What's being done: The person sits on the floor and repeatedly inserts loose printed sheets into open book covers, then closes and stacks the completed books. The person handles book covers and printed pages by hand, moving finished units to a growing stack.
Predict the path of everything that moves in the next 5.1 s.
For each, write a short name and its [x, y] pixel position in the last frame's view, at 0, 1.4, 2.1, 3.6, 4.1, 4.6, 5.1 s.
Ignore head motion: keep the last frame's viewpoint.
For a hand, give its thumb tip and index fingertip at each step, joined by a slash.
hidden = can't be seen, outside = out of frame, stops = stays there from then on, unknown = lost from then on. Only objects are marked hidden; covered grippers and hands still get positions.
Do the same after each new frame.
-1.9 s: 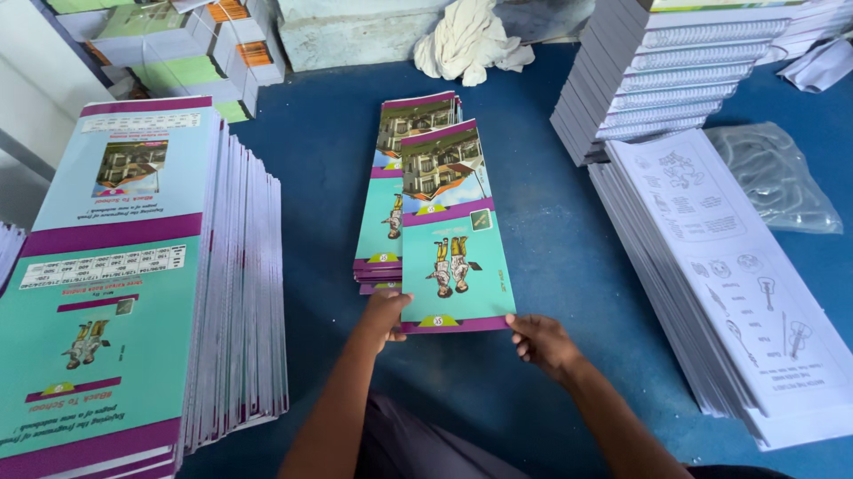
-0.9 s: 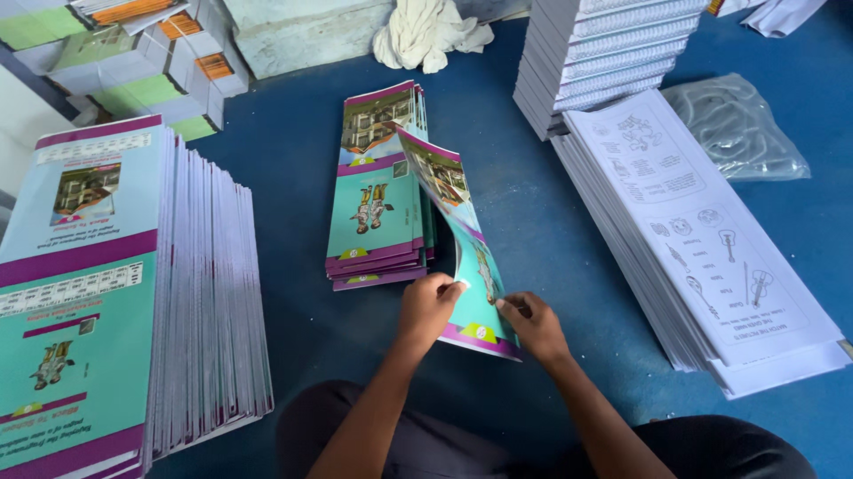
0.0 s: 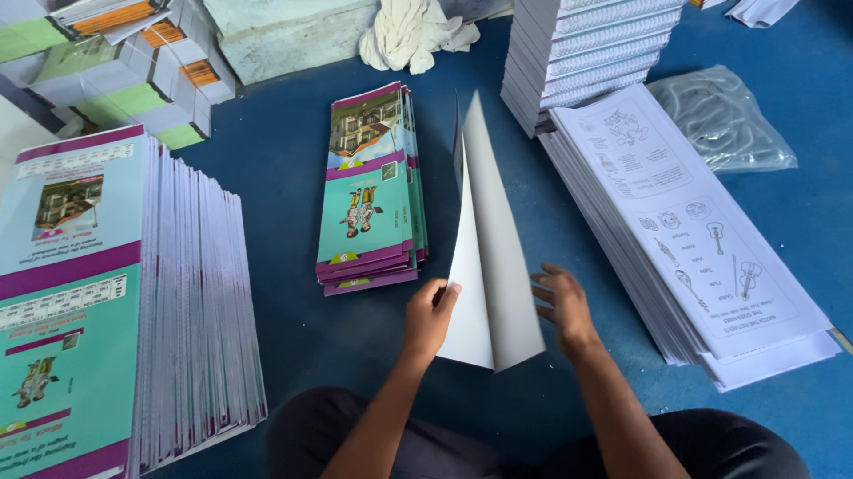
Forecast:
teal and purple book cover: [482, 239] [486, 247] [481, 247] [480, 248] [478, 248] [476, 251] [462, 251]
bunch of white printed sheets: [676, 209] [676, 209] [676, 209] [652, 222] [642, 224] [627, 224] [547, 235]
left hand: [460, 286]/[456, 295] [414, 300]/[415, 313] [409, 294]/[407, 306] [406, 300]/[404, 311] [406, 300]/[406, 307] [401, 296]/[399, 298] [407, 292]/[404, 295]
right hand: [542, 275]/[545, 265] [539, 308]/[560, 285] [639, 259]/[653, 241] [658, 268]/[713, 285] [659, 271]/[701, 285] [673, 257]/[670, 249] [593, 266]/[586, 255]

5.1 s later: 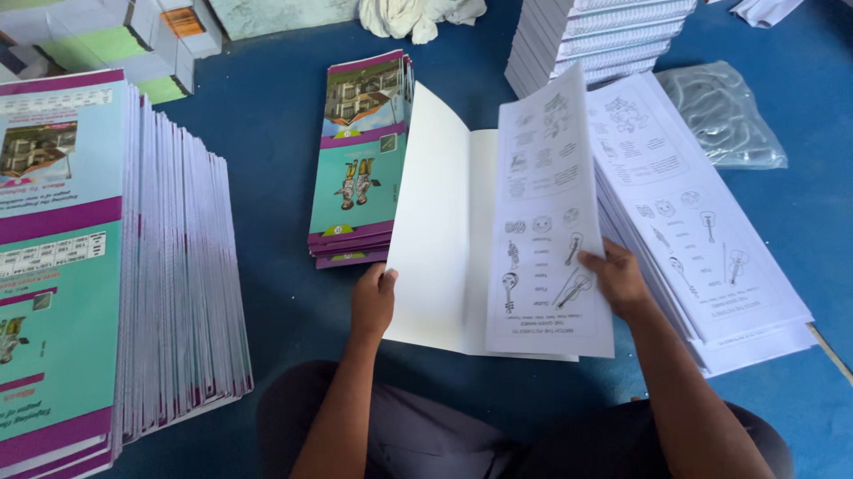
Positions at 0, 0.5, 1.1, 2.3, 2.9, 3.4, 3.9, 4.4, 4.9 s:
teal and purple book cover: [453, 233] [456, 233] [454, 232] [515, 234] [510, 234] [527, 218] [535, 210] [537, 196] [537, 156]
bunch of white printed sheets: [546, 220] [523, 231] [520, 232] hidden hidden hidden hidden hidden hidden
left hand: [395, 271]/[392, 274] [397, 274]/[396, 280] [411, 272]/[414, 275] [474, 321]/[477, 303] [478, 316]/[486, 313] [488, 326]/[490, 324] [482, 318]/[487, 316] [479, 301]/[483, 298] [480, 157]/[482, 148]
right hand: [581, 255]/[575, 244] [556, 261]/[550, 256] [551, 266]/[548, 259] [547, 282]/[566, 287] [545, 272]/[556, 277] [545, 224]/[548, 218] [557, 226]/[564, 212] [565, 212]/[567, 200] [587, 209]/[577, 191]

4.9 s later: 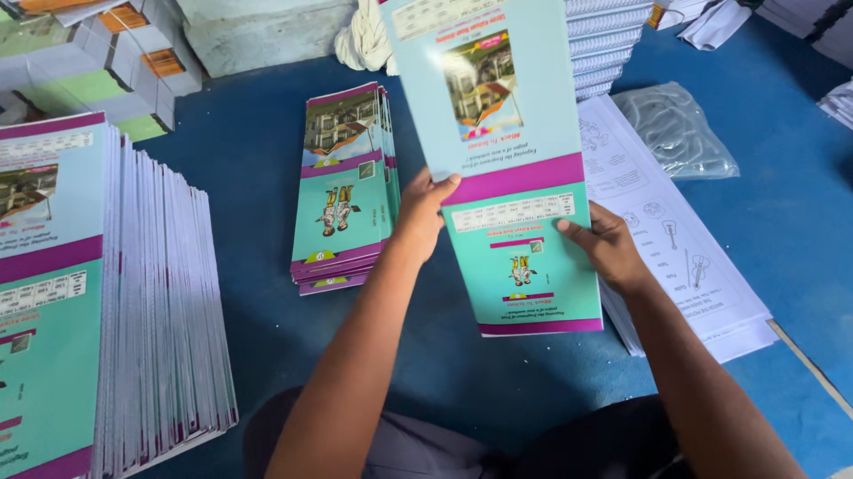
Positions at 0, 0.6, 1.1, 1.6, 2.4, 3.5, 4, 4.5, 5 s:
teal and purple book cover: [509, 176] [519, 193] [531, 202] [527, 201] [522, 206] [300, 167] [91, 223] outside outside
left hand: [456, 179]/[457, 170] [470, 199]/[472, 185] [483, 233]/[485, 223] [479, 236]/[480, 229] [475, 260]/[477, 251] [282, 199]/[274, 182] [104, 248]/[92, 220] [24, 311]/outside [42, 309]/outside
right hand: [559, 223]/[549, 207] [554, 209]/[556, 186] [557, 220]/[557, 196] [550, 217]/[552, 198] [537, 269]/[540, 262] [374, 245]/[371, 219] [224, 310]/[224, 249] [146, 366]/[156, 301] [142, 365]/[146, 292]

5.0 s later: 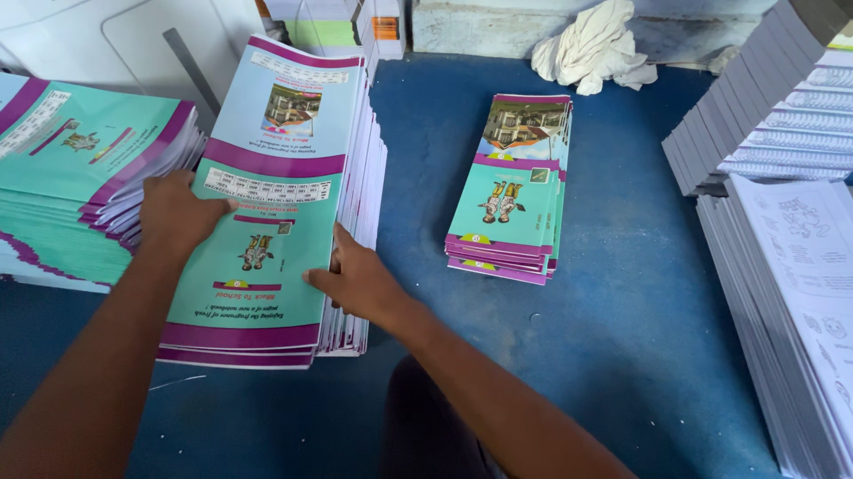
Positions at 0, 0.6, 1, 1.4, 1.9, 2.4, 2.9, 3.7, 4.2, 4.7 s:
teal and purple book cover: [516, 166] [516, 166] [516, 166] [516, 166] [516, 166] [516, 166] [517, 170] [537, 220] [551, 236] [559, 240]
left hand: [243, 203]/[207, 182] [239, 206]/[223, 188] [247, 197]/[212, 164] [370, 164]/[365, 138] [467, 243]/[468, 226] [473, 278]/[473, 258] [471, 284]/[471, 266] [494, 297]/[482, 306] [490, 299]/[496, 306] [506, 305]/[506, 314]
right hand: [308, 276]/[324, 218] [304, 285]/[344, 235] [310, 271]/[350, 230] [417, 243]/[435, 228] [499, 280]/[524, 270] [516, 255]/[557, 243] [518, 260]/[546, 250] [580, 321]/[569, 320] [577, 346]/[568, 348] [565, 349]/[578, 341]

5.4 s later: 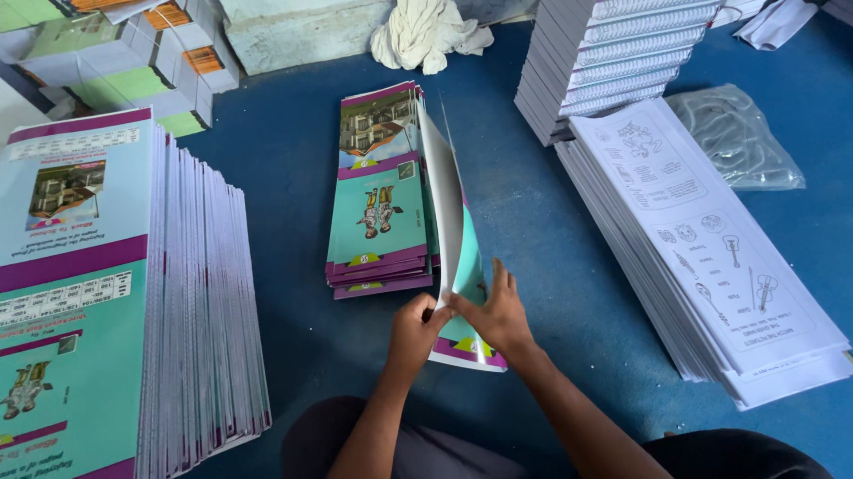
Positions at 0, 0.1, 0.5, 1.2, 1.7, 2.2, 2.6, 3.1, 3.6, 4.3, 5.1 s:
teal and purple book cover: [453, 233] [454, 232] [465, 241] [490, 248] [489, 250] [488, 248] [485, 249] stops
bunch of white printed sheets: [693, 222] [693, 222] [693, 222] [693, 222] [693, 222] [693, 222] [693, 222] [670, 227] [666, 230] [649, 236] [634, 234]
left hand: [453, 309]/[435, 321] [456, 309]/[435, 321] [451, 304]/[440, 318] [414, 303]/[409, 315] [411, 304]/[404, 318] [410, 299]/[405, 312] [408, 301]/[405, 311] [407, 303]/[405, 314] [403, 305]/[398, 317] [404, 304]/[402, 314] [411, 298]/[410, 294]
right hand: [446, 299]/[502, 263] [445, 299]/[503, 259] [493, 281]/[520, 260] [582, 313]/[601, 284] [562, 325]/[566, 302] [646, 267]/[657, 252] [664, 280]/[676, 269] [639, 270]/[647, 269] [666, 277]/[734, 287] [657, 284]/[696, 301] [658, 273]/[658, 264]

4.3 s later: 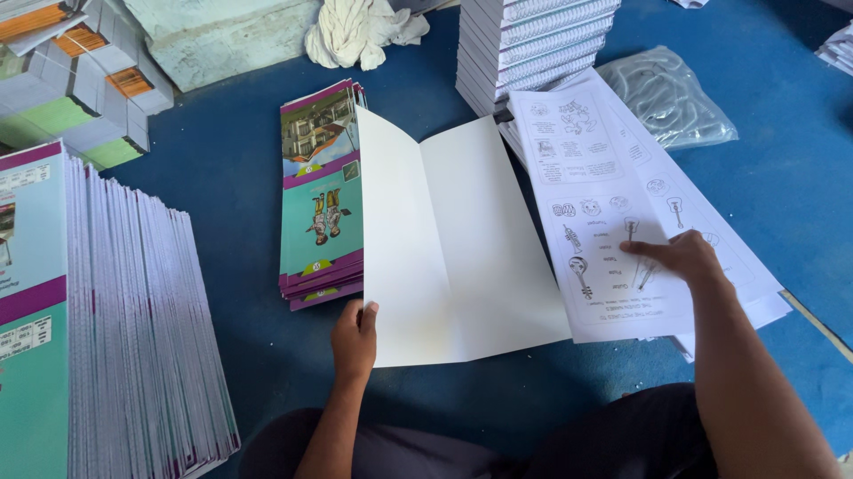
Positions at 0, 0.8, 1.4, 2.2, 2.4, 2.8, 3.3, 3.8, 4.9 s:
teal and purple book cover: [443, 242] [442, 242] [431, 244] [423, 244] [430, 240] [480, 225] [486, 237] [483, 242] [515, 208]
bunch of white printed sheets: [600, 206] [584, 205] [518, 220] [493, 233] [491, 237] [529, 235] hidden hidden hidden
left hand: [375, 304]/[375, 314] [381, 298]/[381, 294] [385, 295]/[387, 293] [394, 297]/[403, 292] [388, 291]/[422, 292] [455, 315]/[464, 310] [458, 322]/[457, 314] [457, 317]/[460, 308] [477, 318]/[476, 304]
right hand: [619, 251]/[658, 262] [617, 240]/[618, 231] [550, 258]/[549, 247] [522, 268]/[522, 257] [520, 269]/[519, 258] [520, 266]/[526, 257] [523, 278]/[532, 279] [525, 285]/[535, 278] [529, 208]/[530, 195]

